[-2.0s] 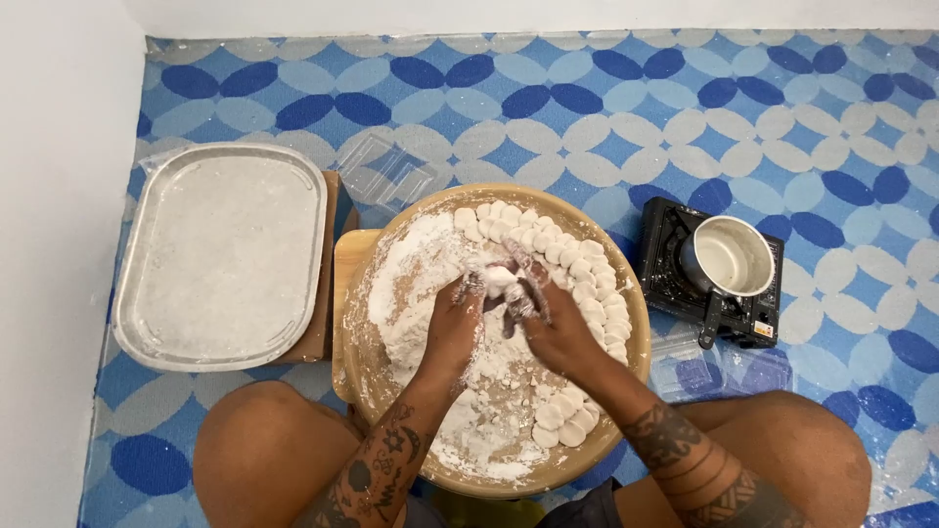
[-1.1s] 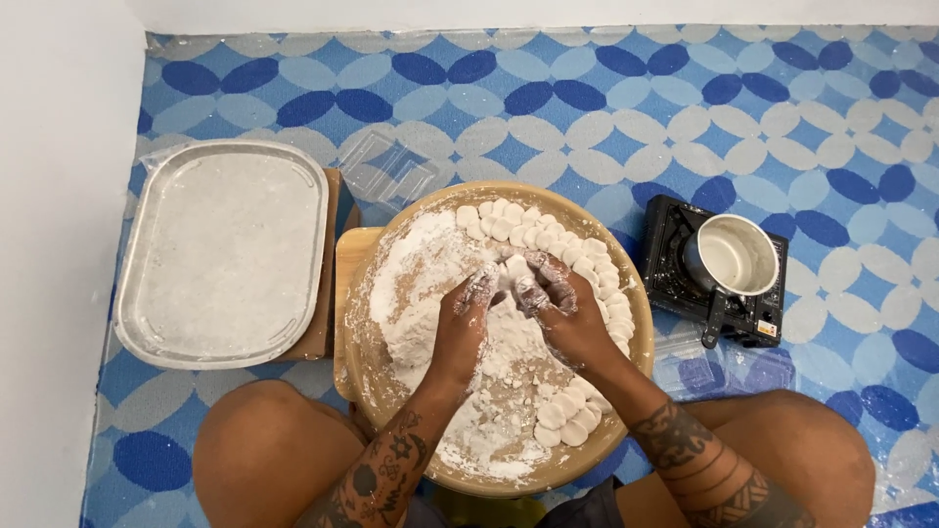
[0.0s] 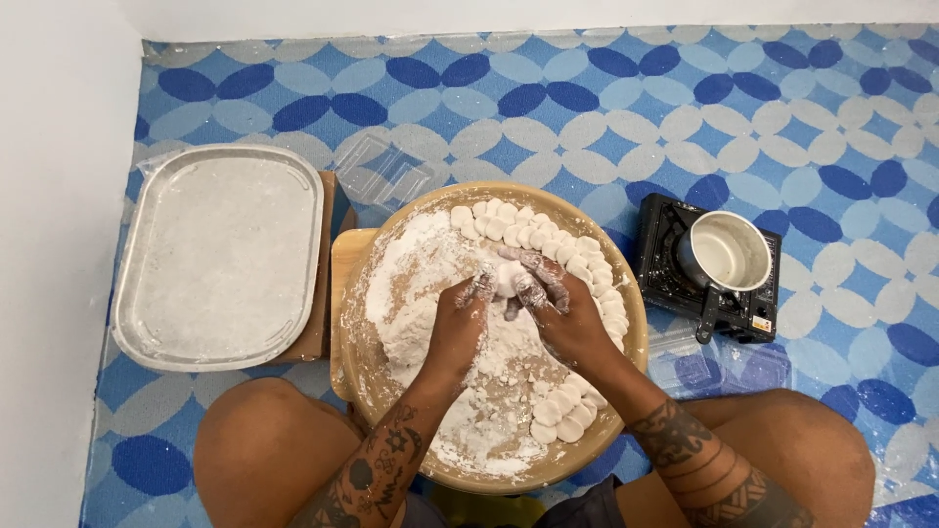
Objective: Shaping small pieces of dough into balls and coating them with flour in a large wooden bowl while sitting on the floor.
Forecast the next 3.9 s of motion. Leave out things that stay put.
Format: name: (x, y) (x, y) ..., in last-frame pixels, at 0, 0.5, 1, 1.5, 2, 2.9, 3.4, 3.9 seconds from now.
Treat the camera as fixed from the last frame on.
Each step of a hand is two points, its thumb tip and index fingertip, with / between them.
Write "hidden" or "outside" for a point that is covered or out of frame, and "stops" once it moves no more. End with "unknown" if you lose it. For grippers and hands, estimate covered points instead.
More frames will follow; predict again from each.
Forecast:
small white dough ball: (508, 277) (506, 287) (500, 286) (506, 283) (506, 298) (504, 292) (511, 261) (532, 258)
left hand: (483, 285)/(501, 303) (482, 302)/(504, 301) (487, 272)/(510, 283) (485, 306)/(491, 312) (508, 317)/(494, 294) (489, 303)/(509, 317) (493, 295)/(492, 267) (475, 307)/(448, 272)
right hand: (519, 275)/(506, 254) (523, 289)/(512, 265) (513, 293)/(500, 265) (518, 287)/(512, 280) (520, 294)/(505, 303) (516, 291)/(502, 273) (525, 272)/(523, 246) (526, 274)/(532, 254)

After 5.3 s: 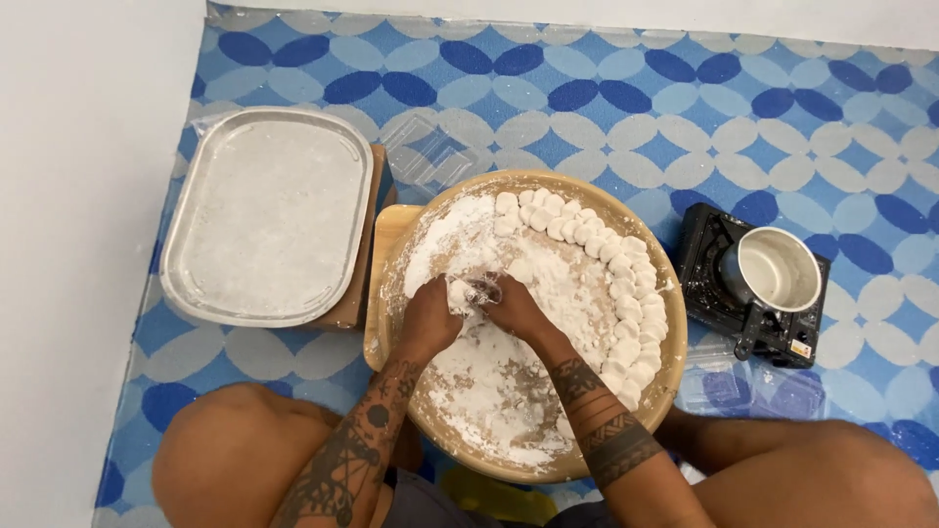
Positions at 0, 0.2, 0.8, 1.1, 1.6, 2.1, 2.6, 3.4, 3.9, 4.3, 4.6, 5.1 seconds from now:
small white dough ball: hidden hidden hidden hidden (509, 291) (499, 288) (496, 280) (522, 259) (517, 256) (521, 253) (531, 248) (551, 253)
large floury dough lump: (459, 296) (457, 292) (465, 296) (468, 297) (468, 299) (469, 296) (458, 279) (461, 268) (458, 253) hidden hidden hidden
left hand: (453, 317)/(444, 280) (447, 310)/(437, 272) (450, 321)/(454, 274) (447, 321)/(458, 274) (458, 320)/(449, 270) (459, 309)/(476, 281) (447, 295)/(451, 269) (465, 286)/(452, 253) (461, 262)/(461, 237) (515, 289)/(514, 244) (519, 274)/(522, 241) (535, 276)/(545, 243)
right hand: (478, 308)/(482, 286) (480, 317)/(484, 297) (480, 307)/(485, 291) (485, 309)/(484, 287) (501, 297)/(507, 284) (501, 305)/(507, 280) (497, 298)/(494, 269) (513, 270)/(511, 262) (541, 223)/(521, 249) (543, 251)/(544, 240) (554, 263)/(549, 243) (559, 261)/(553, 255)

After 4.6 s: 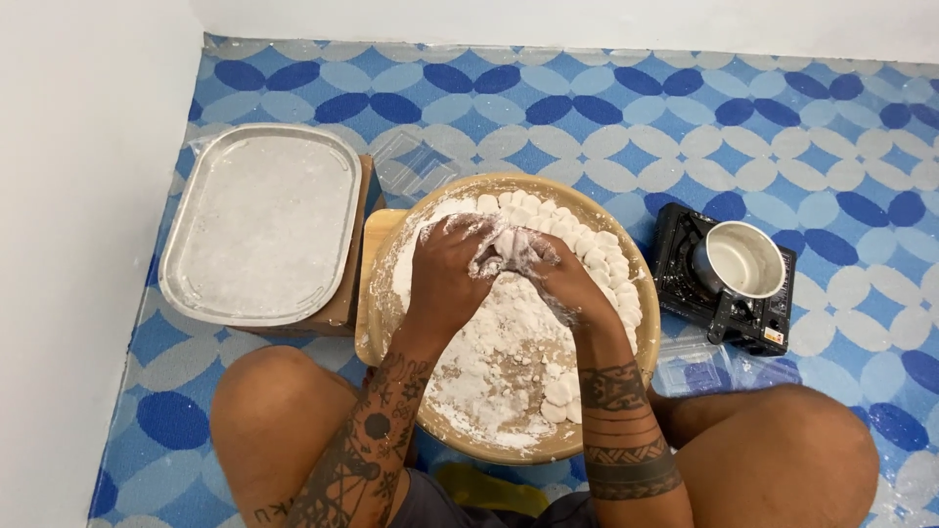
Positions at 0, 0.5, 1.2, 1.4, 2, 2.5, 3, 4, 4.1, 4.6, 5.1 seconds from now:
left hand: (494, 266)/(495, 235) (509, 268)/(516, 237) (504, 262)/(525, 238) (505, 267)/(525, 245) (484, 259)/(482, 248) (482, 249)/(504, 267) (488, 247)/(505, 269) (506, 250)/(523, 259) (496, 250)/(515, 263) (504, 249)/(492, 228) (471, 236)/(477, 233)
right hand: (527, 257)/(523, 240) (530, 253)/(524, 248) (529, 242)/(520, 221) (529, 244)/(521, 231) (523, 245)/(518, 213) (518, 249)/(509, 220) (512, 256)/(502, 233) (514, 254)/(503, 234) (517, 254)/(502, 238) (513, 256)/(504, 234) (502, 263)/(498, 262)

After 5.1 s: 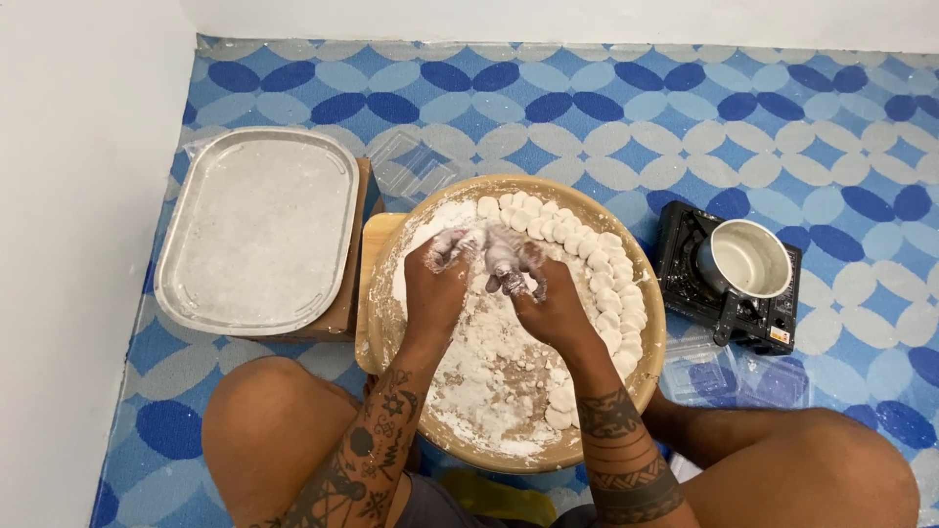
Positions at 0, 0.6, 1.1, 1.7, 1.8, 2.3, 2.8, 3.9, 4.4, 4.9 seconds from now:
left hand: (469, 242)/(475, 238) (480, 270)/(489, 265) (499, 252)/(502, 232) (474, 277)/(474, 265) (460, 267)/(467, 265) (472, 272)/(474, 266) (471, 276)/(482, 269) (467, 274)/(476, 269) (463, 264)/(472, 260) (479, 272)/(489, 269)
right hand: (501, 269)/(497, 268) (520, 255)/(514, 219) (509, 258)/(510, 225) (512, 261)/(506, 241) (510, 267)/(502, 252) (508, 256)/(508, 239) (513, 253)/(510, 223) (512, 259)/(505, 233) (505, 255)/(509, 211) (517, 260)/(522, 215)

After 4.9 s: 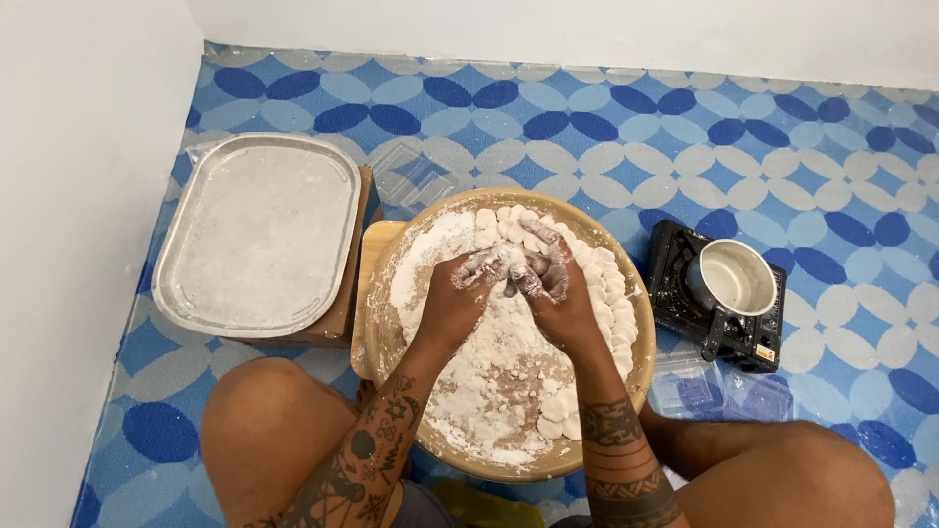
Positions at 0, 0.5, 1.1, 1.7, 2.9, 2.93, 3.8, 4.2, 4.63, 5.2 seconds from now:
small white dough ball: (509, 260) (506, 259) (540, 238) (502, 245) stops
small white dough ball: hidden hidden hidden hidden hidden hidden (456, 297) (463, 298) (459, 306) (495, 284)
large floury dough lump: hidden hidden hidden (449, 311) (444, 311) (444, 311) (434, 302) (434, 305) (437, 305) (458, 284)
left hand: (482, 277)/(492, 275) (483, 270)/(488, 263) (477, 253)/(473, 239) (432, 314)/(435, 306) (423, 321)/(434, 312) (424, 320)/(434, 311) (421, 312)/(432, 311) (419, 306)/(426, 309) (427, 308)/(424, 304) (445, 308)/(449, 272)
right hand: (520, 266)/(526, 222) (512, 271)/(520, 230) (539, 242)/(544, 225) (511, 254)/(516, 244) (482, 332)/(474, 324) (479, 328)/(472, 320) (463, 314)/(461, 308) (462, 310)/(462, 300) (453, 323)/(454, 305) (477, 296)/(491, 274)

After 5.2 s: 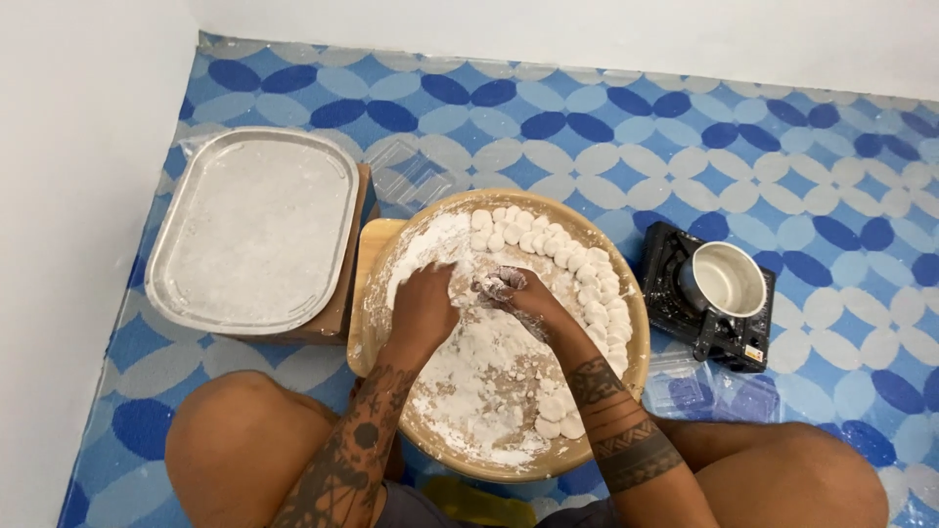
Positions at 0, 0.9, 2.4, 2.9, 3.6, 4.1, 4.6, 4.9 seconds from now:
small white dough ball: (496, 283) (515, 273) (512, 271) (510, 260) (535, 273) (515, 257) (521, 258) (508, 262)
large floury dough lump: (459, 283) (479, 284) hidden hidden (437, 314) hidden hidden hidden
left hand: (447, 306)/(451, 270) (486, 303)/(483, 267) (503, 281)/(494, 272) (495, 283)/(509, 266) (526, 288)/(534, 277) (493, 279)/(515, 262) (508, 262)/(523, 254) (503, 264)/(505, 259)
right hand: (478, 295)/(491, 273) (529, 283)/(521, 269) (518, 285)/(518, 280) (524, 262)/(516, 257) (549, 273)/(542, 253) (539, 261)/(517, 241) (517, 264)/(515, 249) (504, 273)/(512, 250)

